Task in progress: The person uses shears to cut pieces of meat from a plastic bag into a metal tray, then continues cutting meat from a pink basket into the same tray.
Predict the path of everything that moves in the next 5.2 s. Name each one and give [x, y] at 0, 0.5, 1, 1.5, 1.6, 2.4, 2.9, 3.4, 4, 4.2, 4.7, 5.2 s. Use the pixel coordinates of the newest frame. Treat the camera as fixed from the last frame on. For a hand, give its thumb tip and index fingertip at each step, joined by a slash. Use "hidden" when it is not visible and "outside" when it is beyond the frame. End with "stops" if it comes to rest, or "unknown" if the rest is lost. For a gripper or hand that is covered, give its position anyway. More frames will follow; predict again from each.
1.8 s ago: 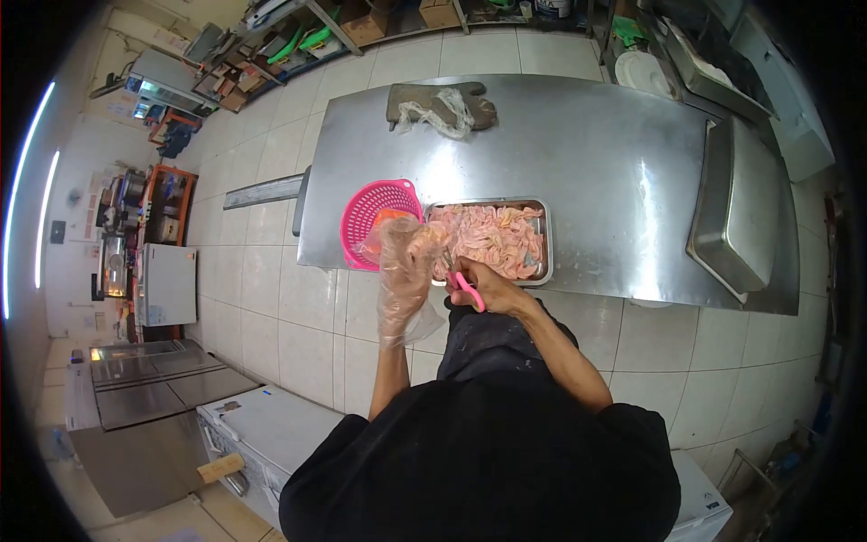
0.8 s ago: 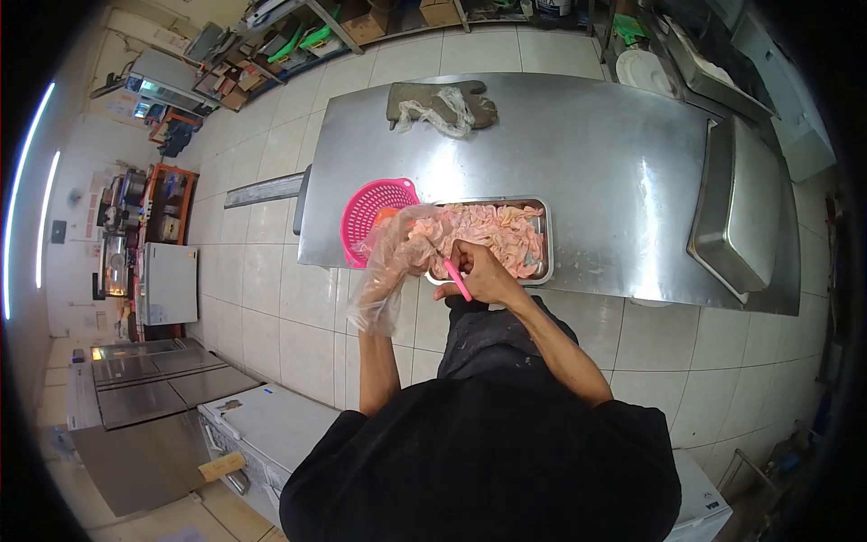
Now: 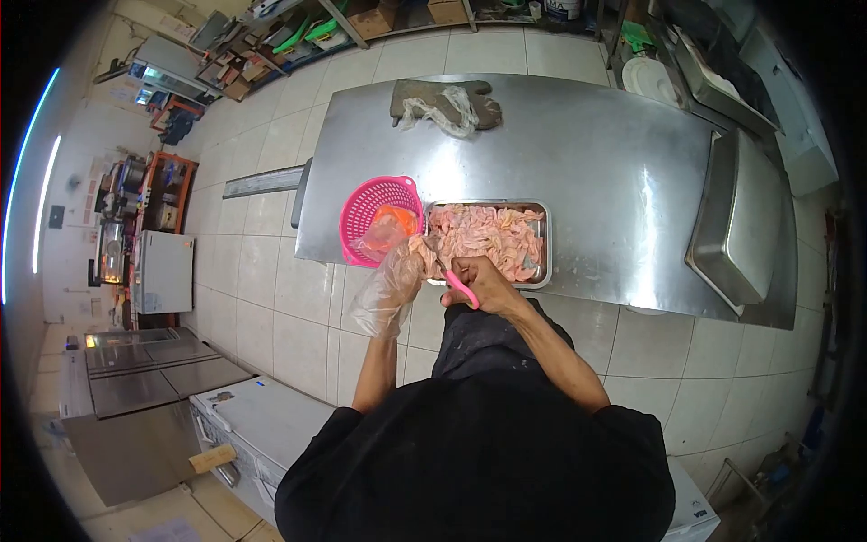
pink-handled shears: [451, 278] [464, 259] [457, 277] [454, 275] [452, 276] [450, 282] [449, 279] [453, 270] [460, 255] [463, 253] [474, 247] [491, 238]
raw meat piece: [424, 252] [432, 238] [426, 256] [423, 240] [416, 245] [425, 254] [422, 254] [429, 245] [441, 235] [444, 237] [457, 239] [474, 237]
left hand: [422, 263]/[426, 252] [409, 227]/[394, 202] [412, 238]/[398, 204] [423, 243]/[420, 205] [406, 254]/[431, 223] [424, 262]/[433, 244] [431, 269]/[429, 243] [443, 265]/[440, 242] [443, 256]/[441, 238] [446, 255]/[441, 236] [462, 259]/[455, 238] [468, 242]/[470, 226]
right hand: [439, 303]/[457, 287] [447, 285]/[462, 266] [474, 307]/[437, 284] [451, 316]/[451, 275] [449, 321]/[451, 277] [433, 313]/[446, 286] [435, 308]/[450, 286] [439, 293]/[450, 279] [448, 272]/[458, 271] [450, 263]/[456, 261] [465, 256]/[474, 260] [484, 239]/[485, 249]

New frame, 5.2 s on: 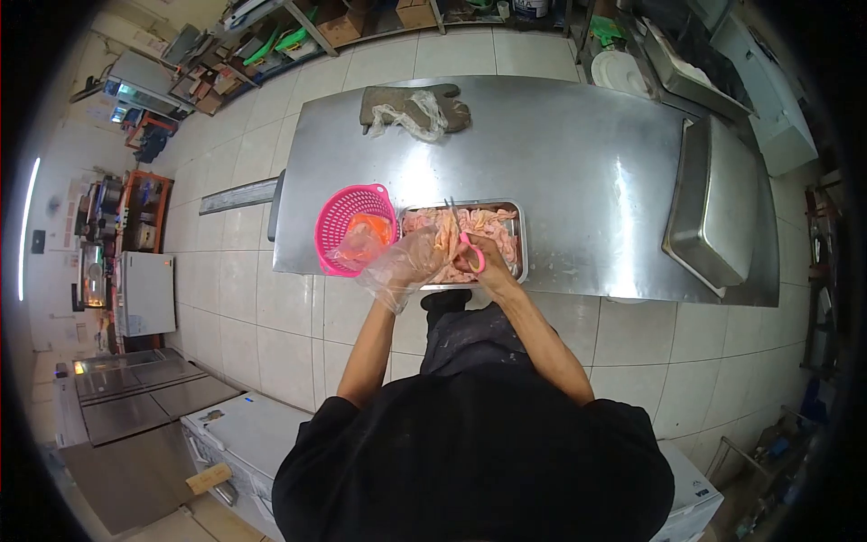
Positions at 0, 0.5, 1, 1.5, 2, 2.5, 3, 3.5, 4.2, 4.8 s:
pink-handled shears: [463, 240] [489, 226] [529, 258] [439, 291] [418, 288] [443, 289] [423, 301] [436, 296] [428, 271] [483, 250]
raw meat piece: [447, 240] [466, 252] hidden hidden hidden hidden hidden hidden hidden hidden
raw meat piece: hidden hidden hidden [421, 258] [385, 253] [361, 280] [373, 281] [371, 289] [398, 256] [378, 271]
left hand: [441, 245]/[443, 229] [460, 266]/[456, 251] [459, 260]/[432, 229] [423, 257]/[390, 212] [356, 244]/[347, 234] [337, 261]/[308, 243] [368, 266]/[340, 226] [352, 273]/[332, 220] [401, 276]/[399, 238] [363, 244]/[347, 225]
right hand: [456, 242]/[458, 252] [488, 213]/[484, 227] [514, 260]/[521, 266] [449, 304]/[416, 284] [406, 312]/[425, 293] [434, 318]/[443, 285] [429, 335]/[416, 313] [447, 334]/[428, 300] [423, 300]/[445, 279] [472, 272]/[486, 265]

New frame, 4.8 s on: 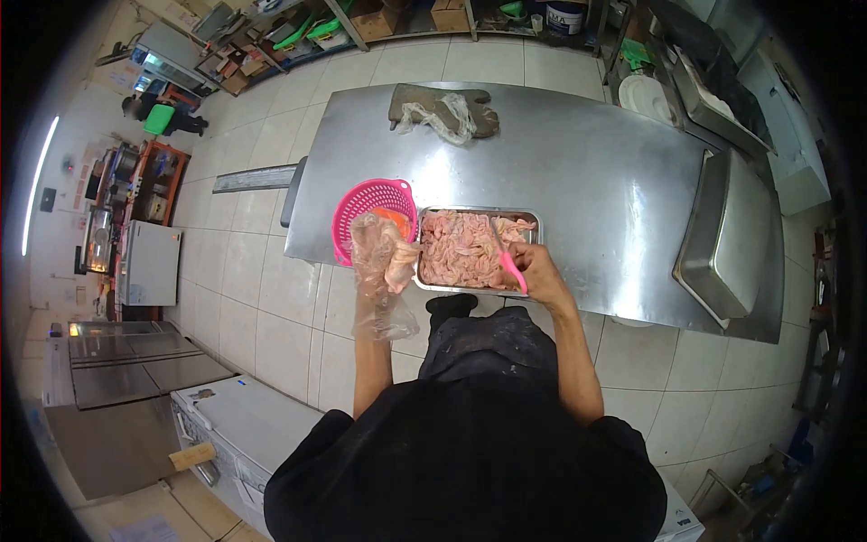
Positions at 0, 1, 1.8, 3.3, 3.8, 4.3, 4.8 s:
pink-handled shears: [505, 256] [417, 306] [419, 298] [514, 291] [458, 293] [454, 276] [458, 272]
raw meat piece: [401, 264] [367, 273] [382, 274] [448, 256] [439, 263] [437, 253] [444, 249]
left hand: [390, 236]/[375, 215] [340, 264]/[331, 252] [355, 268]/[342, 252] [449, 237]/[435, 215] [435, 253]/[420, 212] [439, 248]/[439, 244] [446, 250]/[441, 245]
right hand: [493, 277]/[507, 271] [409, 331]/[417, 317] [411, 329]/[428, 308] [500, 308]/[516, 301] [448, 317]/[430, 279] [439, 304]/[446, 276] [437, 293]/[455, 276]

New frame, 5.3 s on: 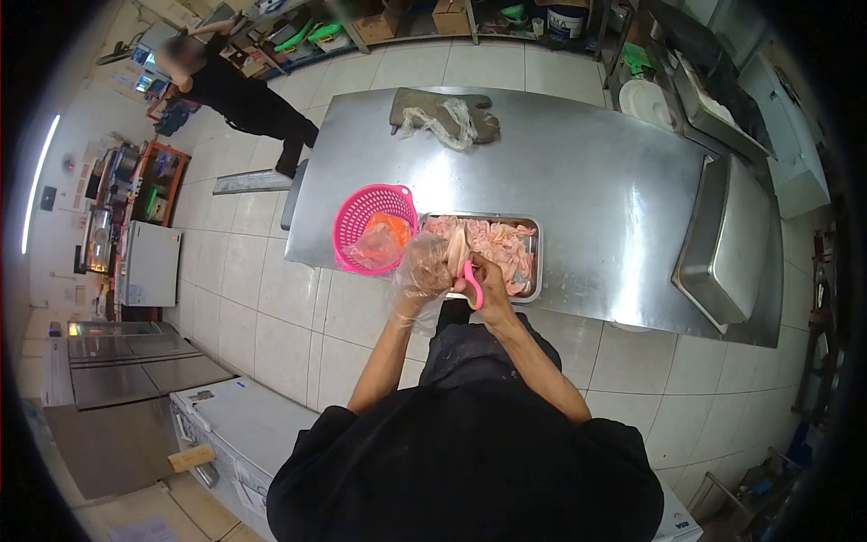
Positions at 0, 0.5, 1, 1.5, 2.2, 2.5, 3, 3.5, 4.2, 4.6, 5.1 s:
pink-handled shears: [469, 268] [466, 268] [466, 267] [479, 265] [551, 269] [535, 312] [474, 296] [473, 289] [487, 266] [528, 277] [448, 293]
raw meat piece: [457, 249] [452, 248] [453, 246] [467, 250] [478, 273] hidden hidden hidden hidden hidden hidden
raw meat piece: hidden hidden hidden hidden hidden hidden [463, 258] [442, 270] [469, 274] hidden hidden
left hand: [462, 272]/[451, 252] [458, 273]/[445, 253] [463, 277]/[452, 253] [468, 278]/[457, 258] [476, 289]/[485, 270] [466, 272]/[468, 246] [454, 254]/[439, 220] [419, 271]/[431, 244] [470, 277]/[470, 277] [467, 258]/[456, 225] [383, 259]/[401, 224]
right hand: [443, 284]/[464, 275] [450, 281]/[463, 276] [445, 282]/[466, 275] [460, 273]/[484, 277] [537, 272]/[543, 278] [523, 320]/[533, 324] [463, 295]/[457, 294] [488, 295]/[464, 303] [477, 274]/[476, 281] [514, 284]/[516, 284] [445, 300]/[432, 294]

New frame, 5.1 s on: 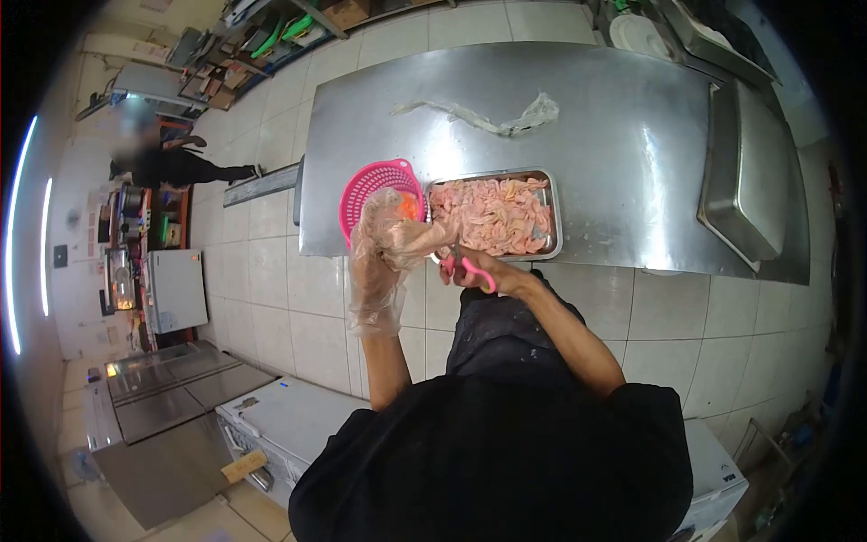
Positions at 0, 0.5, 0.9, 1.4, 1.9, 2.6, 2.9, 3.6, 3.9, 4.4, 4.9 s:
pink-handled shears: [461, 262] [441, 283] [427, 278] [456, 294] [419, 286] [462, 266] [499, 256] [566, 276] [477, 285] [428, 273] [396, 278]
raw meat piece: [427, 238] [384, 283] [400, 285] [390, 254] [376, 281] [413, 260] hidden hidden hidden hidden hidden
raw meat piece: hidden hidden hidden hidden hidden hidden hidden hidden [397, 196] [421, 240] [365, 252]
left hand: [375, 240]/[392, 199] [329, 270]/[343, 231] [357, 269]/[365, 229] [363, 250]/[375, 205] [367, 273]/[364, 234] [430, 269]/[431, 231] [495, 247]/[494, 231] [477, 237]/[460, 205] [399, 196]/[380, 156] [390, 242]/[390, 190] [340, 260]/[358, 218]
right hand: [458, 270]/[445, 265] [462, 303]/[447, 303] [426, 303]/[426, 298] [455, 313]/[458, 309] [412, 316]/[415, 298] [365, 214]/[364, 215] [507, 249]/[496, 261] [562, 266]/[563, 276] [471, 275]/[454, 285] [432, 310]/[400, 264] [404, 316]/[373, 274]

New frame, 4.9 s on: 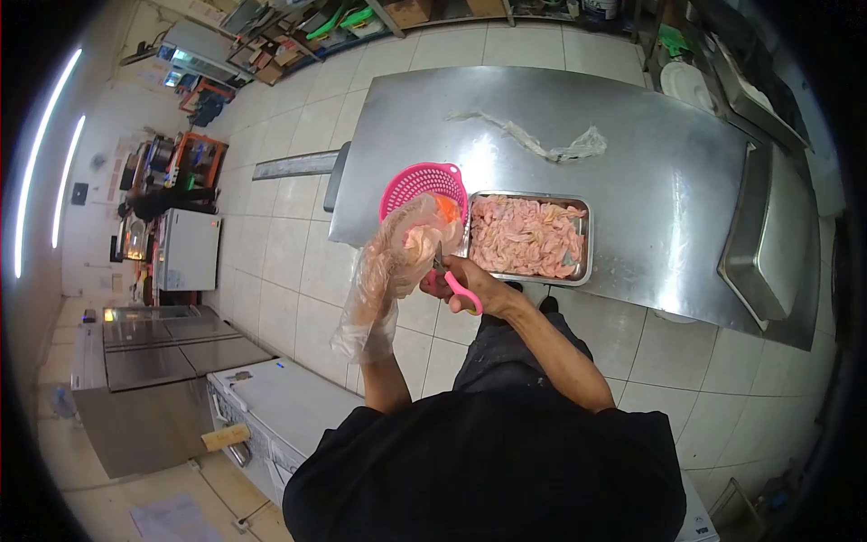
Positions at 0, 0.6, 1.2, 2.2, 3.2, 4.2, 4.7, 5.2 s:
pink-handled shears: [444, 275] [440, 265] [462, 257] [622, 206] [566, 271] [506, 267] [532, 257] [535, 266]
raw meat piece: [424, 244] [424, 241] [446, 235] hidden hidden hidden hidden hidden
raw meat piece: hidden hidden hidden hidden hidden [433, 233] [468, 229] [448, 212]
left hand: [403, 245]/[418, 210] [421, 256]/[422, 236] [433, 239]/[439, 230] [525, 243]/[527, 231] [437, 215]/[432, 208] [444, 226]/[427, 222] [474, 229]/[458, 213] [458, 215]/[436, 203]
right hand: [450, 312]/[419, 268] [426, 297]/[431, 273] [453, 268]/[451, 265] [607, 217]/[607, 220] [551, 282]/[572, 273] [499, 281]/[500, 273] [516, 273]/[525, 263] [518, 289]/[528, 269]

